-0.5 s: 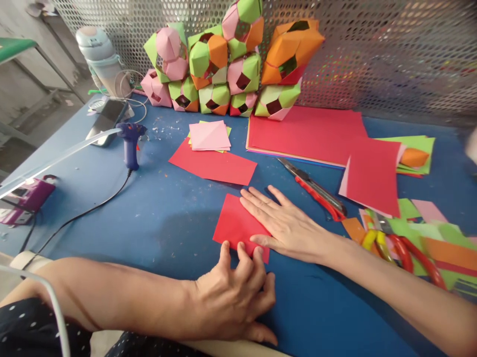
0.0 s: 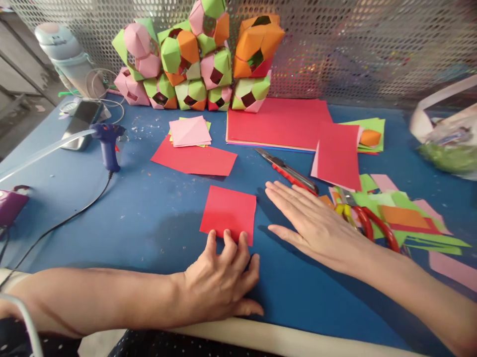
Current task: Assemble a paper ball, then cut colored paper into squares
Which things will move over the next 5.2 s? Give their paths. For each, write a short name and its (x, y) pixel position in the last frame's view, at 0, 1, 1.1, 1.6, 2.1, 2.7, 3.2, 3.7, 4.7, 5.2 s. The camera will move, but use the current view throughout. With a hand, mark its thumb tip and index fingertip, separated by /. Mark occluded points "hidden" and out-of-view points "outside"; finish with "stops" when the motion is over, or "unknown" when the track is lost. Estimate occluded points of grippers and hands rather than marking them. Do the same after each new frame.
folded red paper square: (229, 215) (228, 210) (227, 211) (245, 200) (266, 219) (241, 202) (247, 204) (244, 202) (246, 201) (237, 200)
left hand: (263, 313)/(257, 256) (220, 190)/(227, 185) (219, 190)/(228, 185) (229, 201)/(224, 192) (252, 220)/(238, 219) (221, 216)/(219, 220) (234, 237)/(229, 241) (251, 252)/(251, 243) (239, 210)/(233, 199) (236, 204)/(232, 181)
right hand: (271, 227)/(263, 192) (276, 224)/(260, 214) (276, 224)/(261, 215) (288, 212)/(277, 195) (291, 216)/(282, 192) (278, 230)/(256, 223) (283, 227)/(263, 218) (265, 235)/(251, 230) (314, 193)/(303, 182) (311, 185)/(303, 172)

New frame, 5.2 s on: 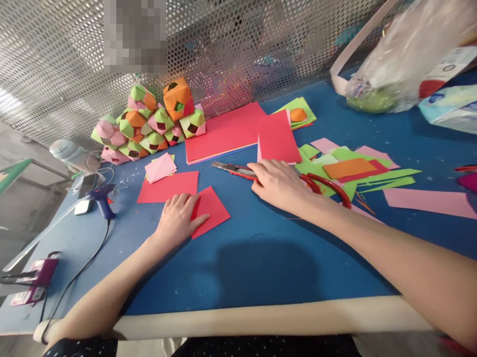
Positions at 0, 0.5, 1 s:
red and black utility knife: (244, 173) (251, 191) (255, 204)
right hand: (257, 178)/(249, 170) (266, 194)/(258, 184) (270, 207)/(260, 197)

